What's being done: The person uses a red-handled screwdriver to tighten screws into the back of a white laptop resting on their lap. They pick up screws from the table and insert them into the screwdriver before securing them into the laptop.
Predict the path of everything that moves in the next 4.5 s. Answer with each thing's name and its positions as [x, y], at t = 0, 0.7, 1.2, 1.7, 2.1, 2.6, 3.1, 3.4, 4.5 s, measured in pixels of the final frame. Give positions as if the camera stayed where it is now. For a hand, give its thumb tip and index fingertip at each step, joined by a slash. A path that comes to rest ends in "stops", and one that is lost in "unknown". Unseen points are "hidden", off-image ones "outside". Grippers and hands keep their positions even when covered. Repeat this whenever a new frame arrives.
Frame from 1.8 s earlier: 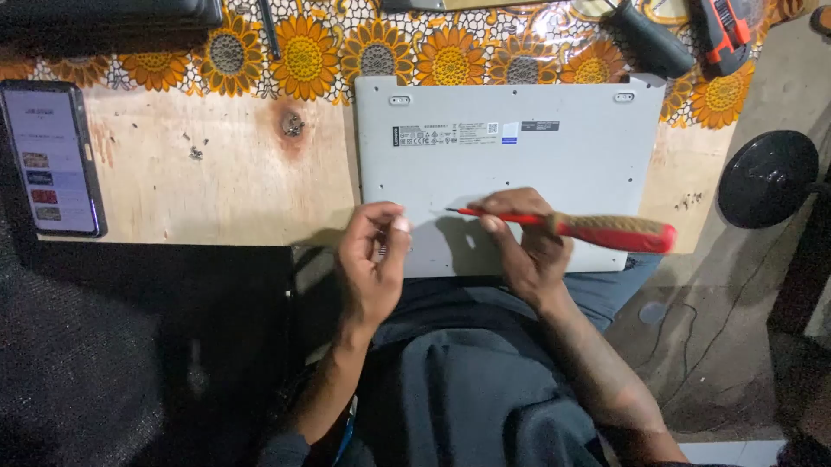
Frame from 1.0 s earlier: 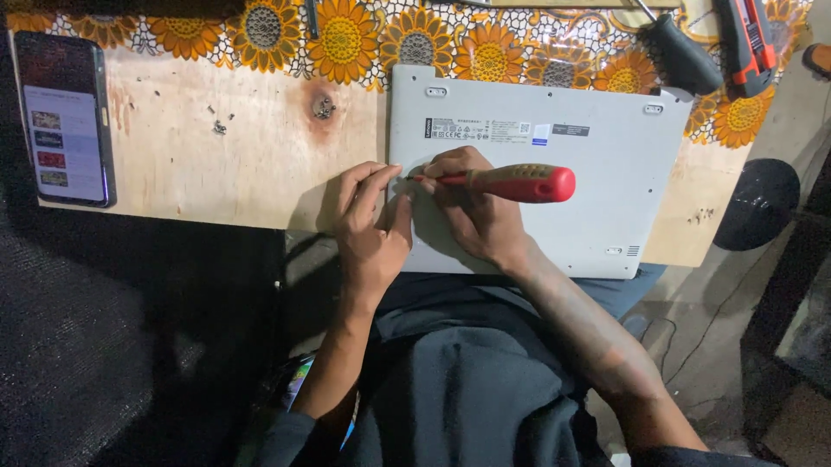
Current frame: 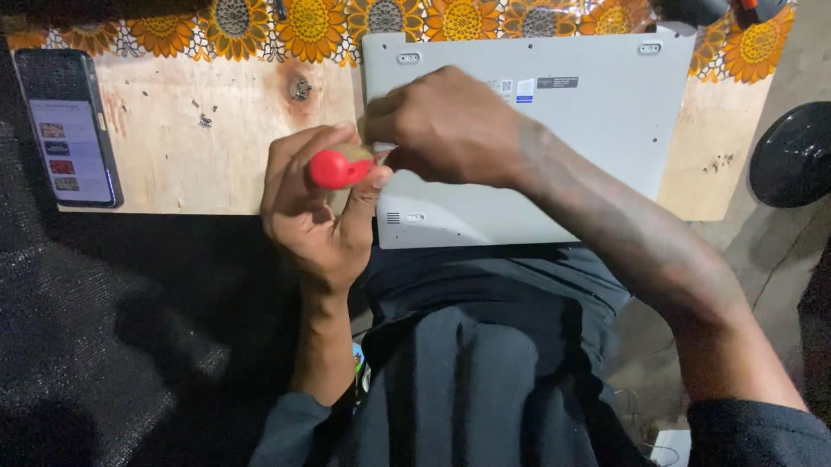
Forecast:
red-handled screwdriver: [348, 163] hidden hidden hidden hidden [365, 197] [372, 201] [397, 202] [559, 195]
left hand: [381, 167]/[349, 137] [377, 175]/[363, 176] [370, 191]/[352, 187] [386, 173]/[382, 162] [361, 163]/[375, 163] [374, 160]/[392, 157] [365, 191]/[368, 163] [302, 140]/[304, 122] [357, 166]/[361, 160]
right hand: [386, 162]/[387, 143] [337, 247]/[334, 218] [342, 220]/[385, 200] [341, 232]/[374, 202] [340, 238]/[348, 202] [361, 235]/[364, 223] [383, 241]/[373, 218] [408, 232]/[411, 217] [626, 227]/[706, 213]

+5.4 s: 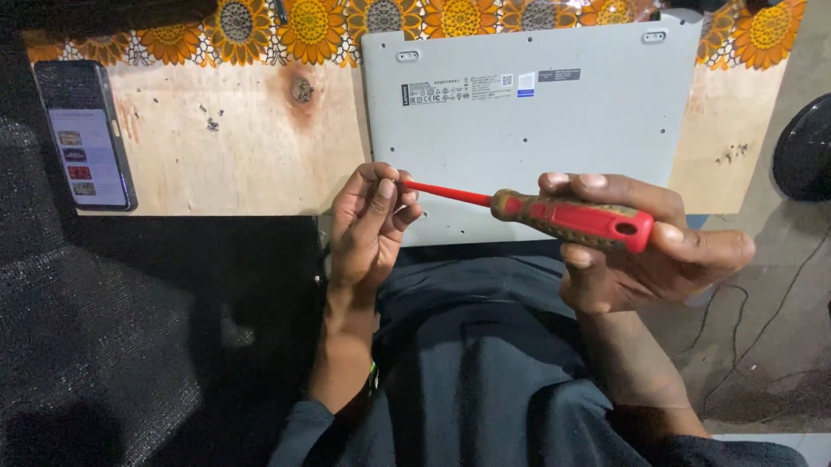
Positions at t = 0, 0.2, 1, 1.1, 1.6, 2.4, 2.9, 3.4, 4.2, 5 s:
red-handled screwdriver: [522, 209] [509, 212] [492, 235] [489, 247] [466, 273] [430, 287] [435, 288] [447, 287] [461, 306] [443, 309]
small dark screw: [400, 183] [391, 189] [388, 219] [394, 230] [393, 233] [390, 233] [392, 233] [387, 236] [397, 235] [396, 237]
left hand: [389, 185]/[395, 177] [383, 191]/[387, 184] [355, 219]/[351, 221] [362, 230]/[359, 235] [392, 236]/[399, 234] [392, 239]/[397, 226] [395, 241]/[394, 223] [376, 242]/[384, 242] [394, 242]/[409, 242] [396, 243]/[411, 250]
right hand: [580, 251]/[666, 244] [556, 251]/[653, 240] [604, 256]/[538, 217] [550, 314]/[538, 229] [484, 311]/[489, 276] [479, 343]/[440, 296] [459, 333]/[463, 329] [467, 330]/[485, 314] [487, 365]/[500, 348] [459, 365]/[497, 380]

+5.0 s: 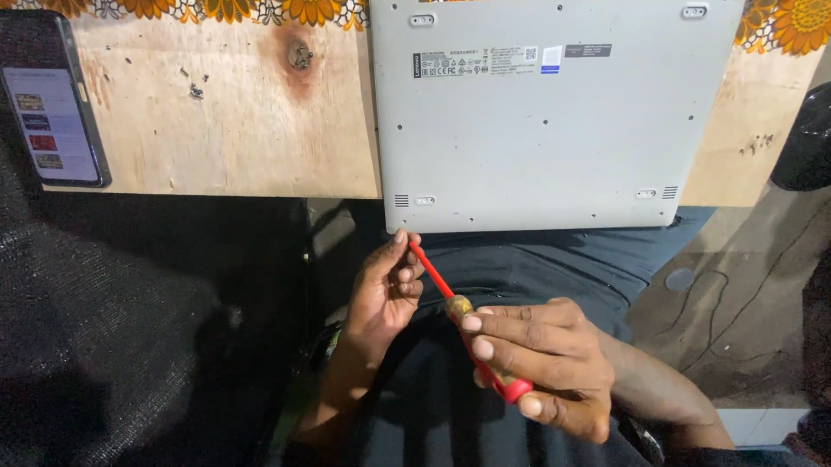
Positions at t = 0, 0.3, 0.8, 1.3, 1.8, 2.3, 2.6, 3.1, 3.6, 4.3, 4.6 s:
red-handled screwdriver: [462, 315] [452, 305] [446, 298] [441, 297] [439, 293] [436, 285] [436, 281] [431, 284] [422, 288] [417, 293] [416, 294]
small dark screw: [405, 230] [404, 225] [405, 221] [407, 219] [408, 219] [408, 216] [408, 216] [414, 214] stops
left hand: [400, 233]/[416, 240] [401, 230]/[418, 234] [400, 226]/[416, 234] [400, 227]/[417, 236] [399, 228]/[417, 238] [398, 227]/[417, 235] [397, 228]/[417, 237] [416, 225]/[407, 219] stops
right hand: [477, 374]/[527, 400] [466, 363]/[504, 393] [462, 360]/[493, 390] [471, 384]/[486, 393] [499, 403]/[475, 390] [455, 366]/[467, 379] [467, 371]/[469, 371] [452, 368]/[454, 378] [429, 383]/[432, 385] [423, 389]/[419, 394] [450, 411]/[422, 402]

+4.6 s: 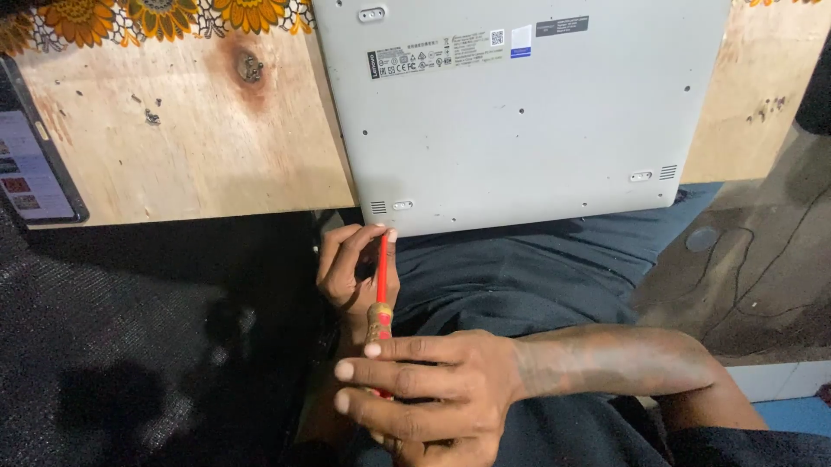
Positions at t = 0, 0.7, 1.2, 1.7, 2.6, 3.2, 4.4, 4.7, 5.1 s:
red-handled screwdriver: [379, 322] [379, 320] [384, 322] [395, 322] [393, 316] [396, 319] [387, 320] [394, 322] [384, 320]
right hand: [411, 456]/[394, 433] [376, 433]/[361, 416] [388, 434]/[367, 412] [362, 404]/[416, 419] [406, 415]/[419, 414] [361, 401]/[410, 420] [372, 411]/[399, 425] [376, 406]/[398, 415] [369, 431]/[384, 426]

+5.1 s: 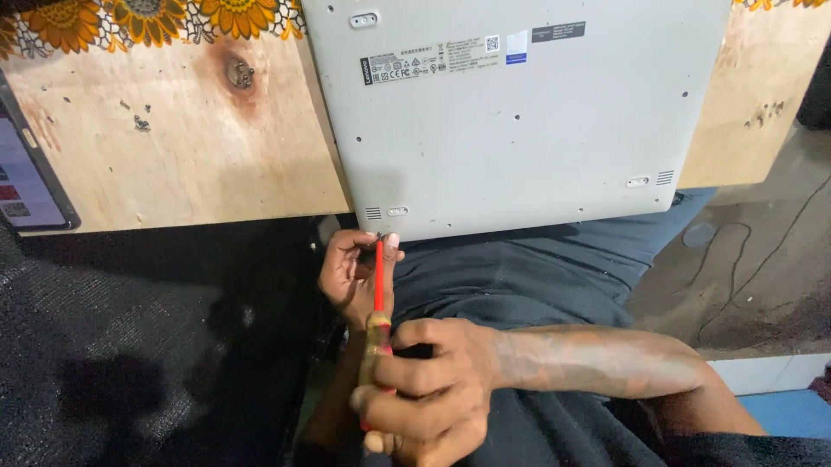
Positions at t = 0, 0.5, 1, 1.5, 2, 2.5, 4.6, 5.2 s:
red-handled screwdriver: [378, 330] [386, 332] [390, 332] [390, 330] [383, 330] [383, 330] [396, 323] [424, 318]
left hand: [393, 239]/[376, 246] [395, 241]/[372, 241] [398, 240]/[372, 238] [396, 240]/[369, 238] [397, 238]/[370, 238] [397, 239]/[370, 237] stops
right hand: [364, 443]/[378, 438] [367, 433]/[401, 422] [366, 416]/[399, 418] [376, 421]/[408, 432] [384, 437]/[396, 430] [381, 425]/[396, 424] [379, 401]/[423, 421] [397, 367]/[454, 396]

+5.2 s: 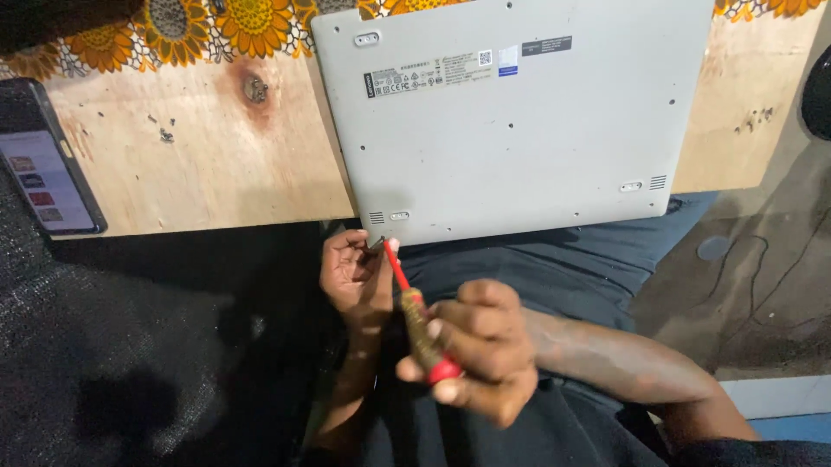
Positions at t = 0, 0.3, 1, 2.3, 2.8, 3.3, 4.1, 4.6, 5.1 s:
red-handled screwdriver: [417, 314] [451, 298] [621, 243] [727, 263] [719, 261] [660, 269] [636, 192] [619, 184] [602, 176]
small dark screw: hidden hidden hidden [530, 188] [527, 192] [523, 180] [521, 132] [519, 135] [512, 141]
left hand: [393, 242]/[368, 238] [329, 237]/[330, 223] [253, 106]/[255, 88] [518, 193]/[519, 179] [514, 193]/[525, 185] [508, 182]/[514, 170] [501, 167]/[509, 132] stops
right hand: [392, 360]/[444, 386] [495, 346]/[481, 299] [667, 277]/[766, 284] [791, 315]/outside [776, 311]/outside [691, 344]/[812, 376] [655, 235]/[759, 265] [627, 226]/[728, 234] [605, 206]/[688, 213]

